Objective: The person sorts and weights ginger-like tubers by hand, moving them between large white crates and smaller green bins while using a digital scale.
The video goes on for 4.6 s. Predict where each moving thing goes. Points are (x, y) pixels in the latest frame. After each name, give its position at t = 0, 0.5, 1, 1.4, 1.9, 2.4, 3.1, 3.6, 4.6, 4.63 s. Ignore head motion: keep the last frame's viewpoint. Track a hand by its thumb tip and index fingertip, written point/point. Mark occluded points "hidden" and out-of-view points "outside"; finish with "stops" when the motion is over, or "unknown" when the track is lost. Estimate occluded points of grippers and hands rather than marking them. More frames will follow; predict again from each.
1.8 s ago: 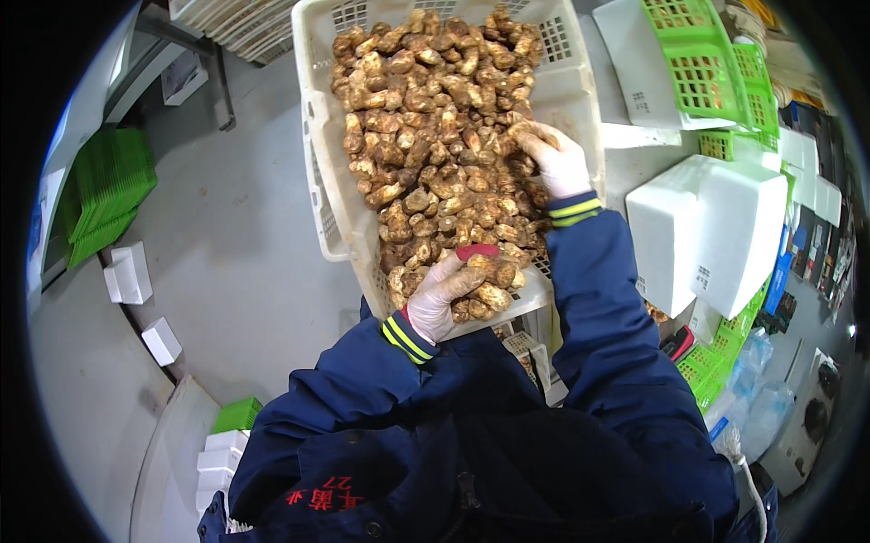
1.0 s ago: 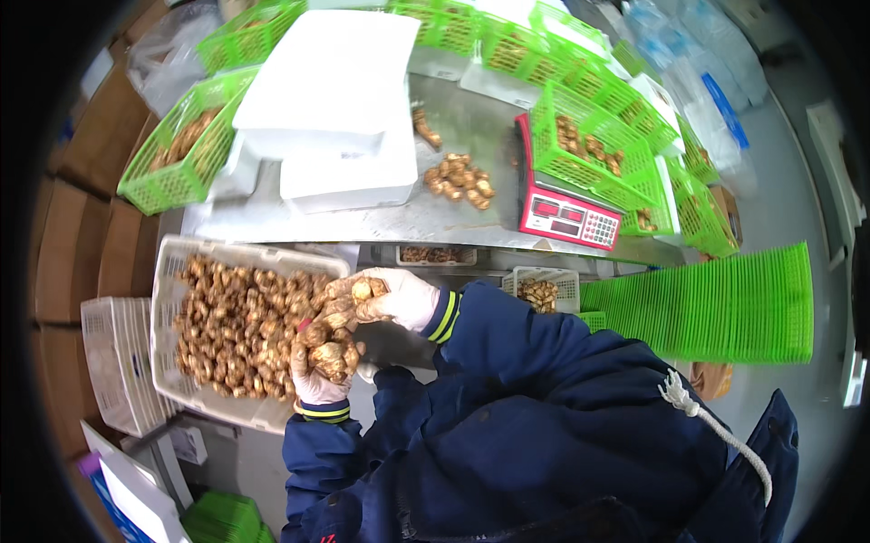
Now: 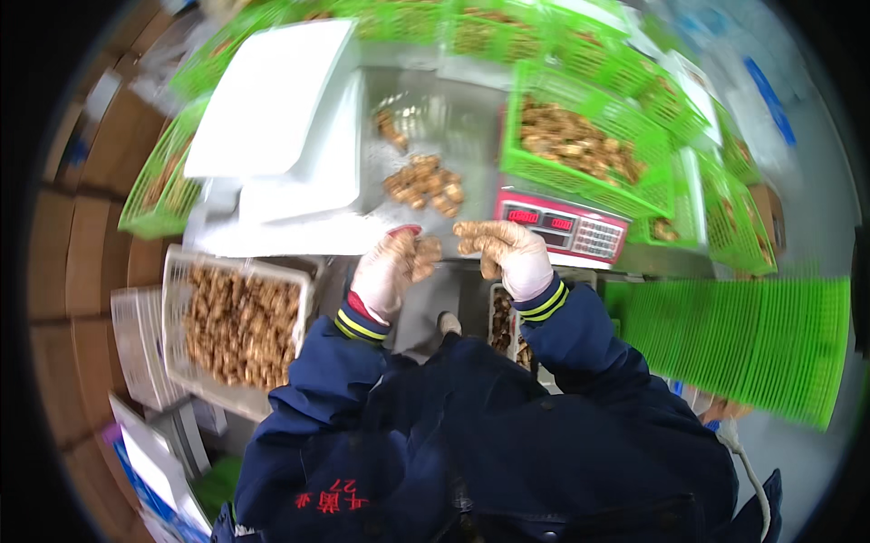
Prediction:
large white crate of tubers: (239, 329) (239, 329) (221, 332) (240, 324) (243, 326) (234, 337) stops
handful of brown tubers: hidden hidden hidden hidden hidden hidden (281, 373) (285, 377) (284, 403) (284, 405)
left hand: (407, 234)/(424, 232) (267, 405)/(246, 408) (219, 400)/(223, 392) (258, 399)/(254, 391) (272, 401)/(265, 393) (257, 410)/(248, 410) (257, 366)/(269, 351) (267, 370)/(271, 358) (272, 397)/(274, 380) (273, 399)/(274, 382)
right hand: (487, 241)/(474, 230) (331, 329)/(335, 328) (252, 323)/(251, 324) (307, 332)/(307, 332) (318, 308)/(338, 319) (295, 310)/(304, 311) (294, 320)/(298, 300) (285, 335)/(285, 331) (278, 326)/(275, 316) (277, 327)/(273, 316)

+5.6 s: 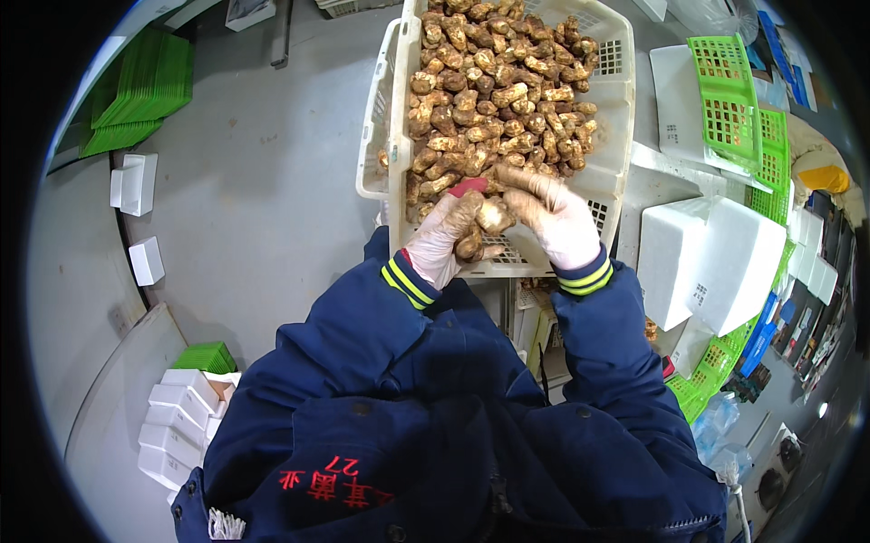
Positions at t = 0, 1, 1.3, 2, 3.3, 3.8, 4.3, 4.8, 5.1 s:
handful of brown tubers: (480, 228) (472, 260) (470, 270) (471, 261) (462, 287) (461, 285) (457, 286) (455, 284) (452, 273)
left hand: (471, 199)/(487, 188) (467, 232)/(489, 217) (471, 241)/(494, 227) (464, 224)/(481, 210) (464, 259)/(490, 265) (463, 250)/(492, 262) (461, 252)/(490, 261) (456, 247)/(490, 260) (445, 226)/(486, 240)
right hand: (516, 191)/(512, 168) (532, 193)/(522, 177) (543, 163)/(525, 133) (523, 188)/(525, 159) (472, 151)/(478, 142) (528, 173)/(508, 150) (468, 139)/(481, 109) (527, 158)/(505, 136) (525, 173)/(515, 146)

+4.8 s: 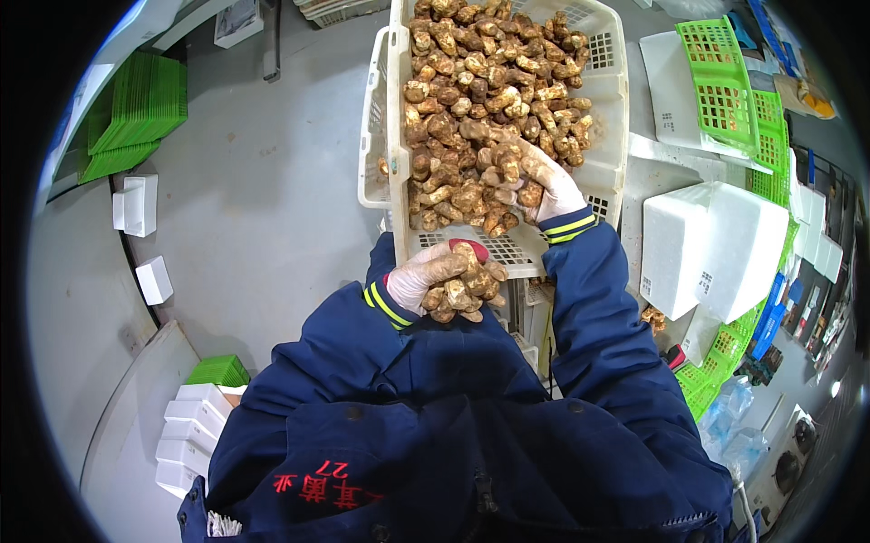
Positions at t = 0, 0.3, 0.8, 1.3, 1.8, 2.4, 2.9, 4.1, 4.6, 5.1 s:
handful of brown tubers: (462, 288) (458, 278) (457, 262) (446, 264) (490, 243) (670, 386) (682, 426) hidden hidden hidden
small handful of brown tubers: (511, 168) (520, 183) (502, 220) (464, 152) (564, 216) (667, 415) (663, 435) hidden hidden hidden
left hand: (461, 253)/(495, 263) (448, 232)/(489, 243) (442, 221)/(482, 224) (423, 225)/(475, 231) (484, 195)/(522, 193) (697, 377)/(696, 372) (709, 415)/(704, 406) (507, 280)/(515, 277) (489, 274)/(500, 273) (477, 262)/(491, 262)
right hand: (524, 160)/(502, 139) (523, 174)/(512, 148) (491, 217)/(490, 191) (468, 141)/(455, 123) (577, 224)/(578, 183) (674, 434)/(689, 413) (665, 452)/(671, 449) (524, 204)/(525, 170) (533, 220)/(534, 210) (479, 196)/(479, 183)

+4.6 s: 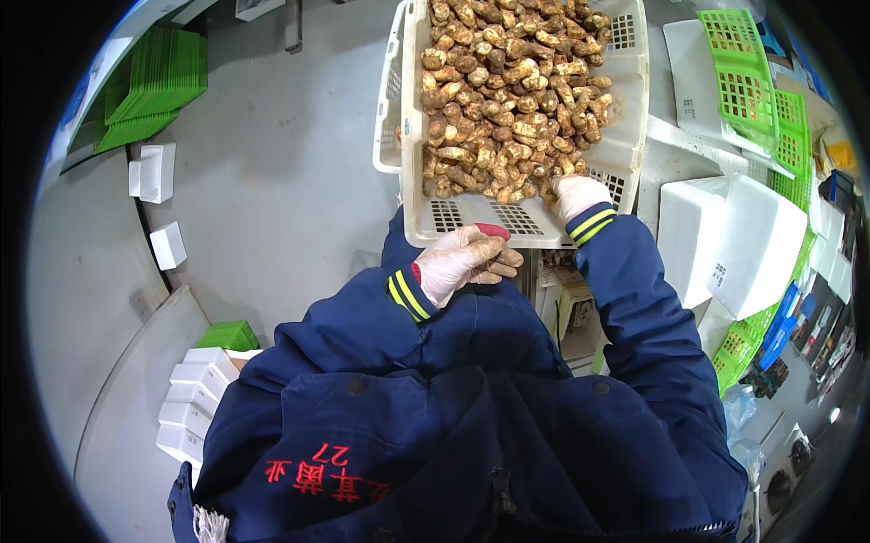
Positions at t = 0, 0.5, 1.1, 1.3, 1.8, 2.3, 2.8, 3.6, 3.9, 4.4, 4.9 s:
handful of brown tubers: hidden hidden (473, 268) (469, 271) (470, 272) (469, 263) (477, 247) (470, 252) stops
left hand: (495, 240)/(507, 240) (483, 227)/(498, 229) (493, 245)/(493, 223) (489, 241)/(489, 222) (474, 241)/(499, 220) (473, 235)/(487, 218) (477, 206)/(495, 196) (479, 231)/(492, 226) (476, 224)/(496, 200) (466, 234)/(493, 215) (472, 228)/(493, 206)
right hand: (546, 194)/(547, 183) (490, 165)/(491, 153) (472, 144)/(470, 136) (487, 161)/(490, 148) (487, 155)/(475, 136) (513, 155)/(491, 127) (525, 166)/(516, 146) (501, 138)/(493, 129) (546, 181)/(539, 146) (488, 144)/(472, 122) (517, 155)/(513, 122)

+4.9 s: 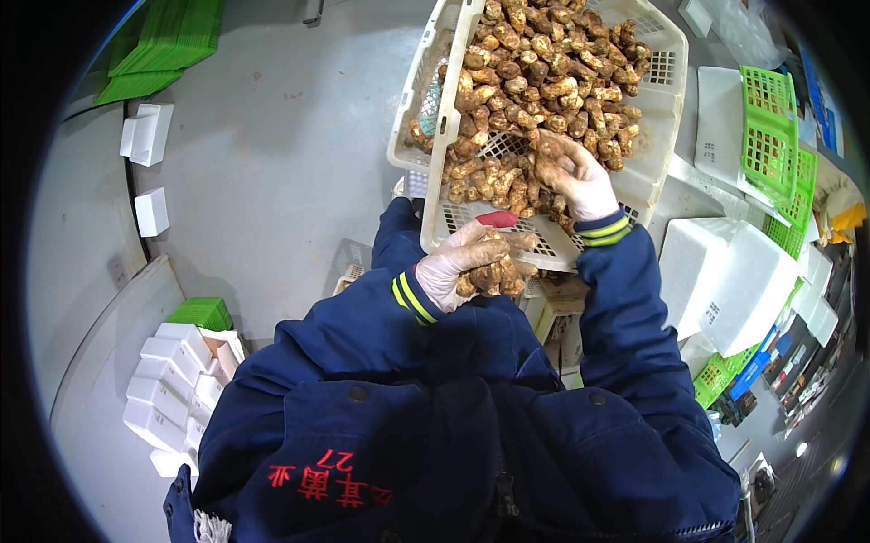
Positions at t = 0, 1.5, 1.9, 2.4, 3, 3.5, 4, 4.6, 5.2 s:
handful of brown tubers: (491, 269) (518, 268) (517, 255) (518, 259) (520, 264) (537, 264) (607, 349) (656, 457) hidden
single brown tuber: hidden hidden (561, 219) (553, 233) (558, 229) (517, 313) hidden hidden hidden
left hand: (496, 244)/(515, 221) (514, 240)/(541, 228) (518, 224)/(543, 218) (528, 217)/(548, 214) (535, 238)/(549, 227) (549, 239)/(560, 234) (629, 339)/(619, 337) (674, 446)/(672, 436) (535, 302)/(537, 302)
right hand: (544, 172)/(543, 138) (549, 168)/(533, 146) (564, 236)/(567, 195) (545, 251)/(554, 206) (566, 240)/(573, 204) (539, 302)/(528, 300) (514, 324)/(511, 318) (529, 374)/(530, 366) (600, 320)/(587, 317)

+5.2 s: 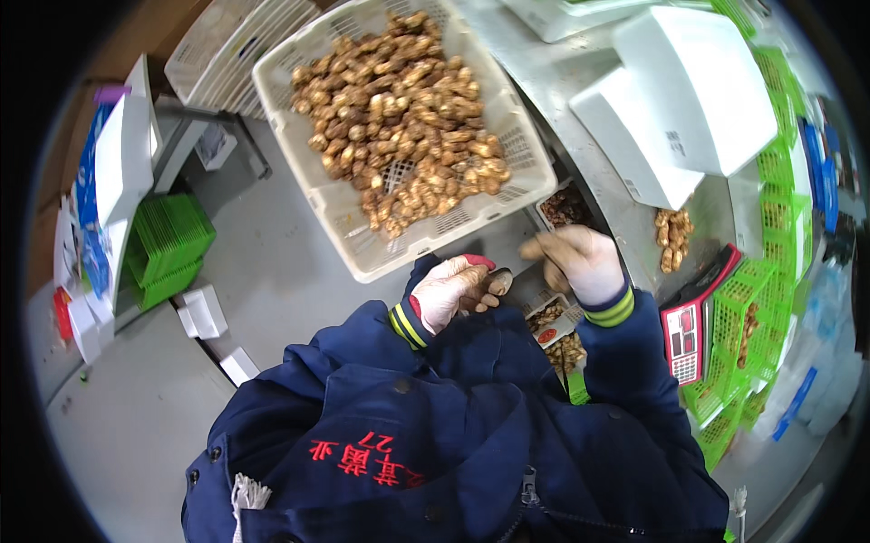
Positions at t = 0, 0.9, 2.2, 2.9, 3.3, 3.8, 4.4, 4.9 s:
handful of brown tubers: hidden hidden (410, 271) (416, 270) (423, 277) (436, 299) (409, 220) (416, 216)
left hand: (482, 269)/(493, 267) (402, 245)/(419, 242) (408, 247)/(419, 234) (410, 250)/(424, 223) (411, 240)/(435, 220) (436, 261)/(454, 253) (386, 197)/(402, 187) (388, 192)/(415, 185)
right hand: (541, 242)/(531, 249) (464, 195)/(474, 178) (440, 199)/(438, 181) (448, 165)/(439, 159) (455, 188)/(448, 174) (452, 155)/(447, 152) (439, 157)/(429, 148) (425, 175)/(422, 156)

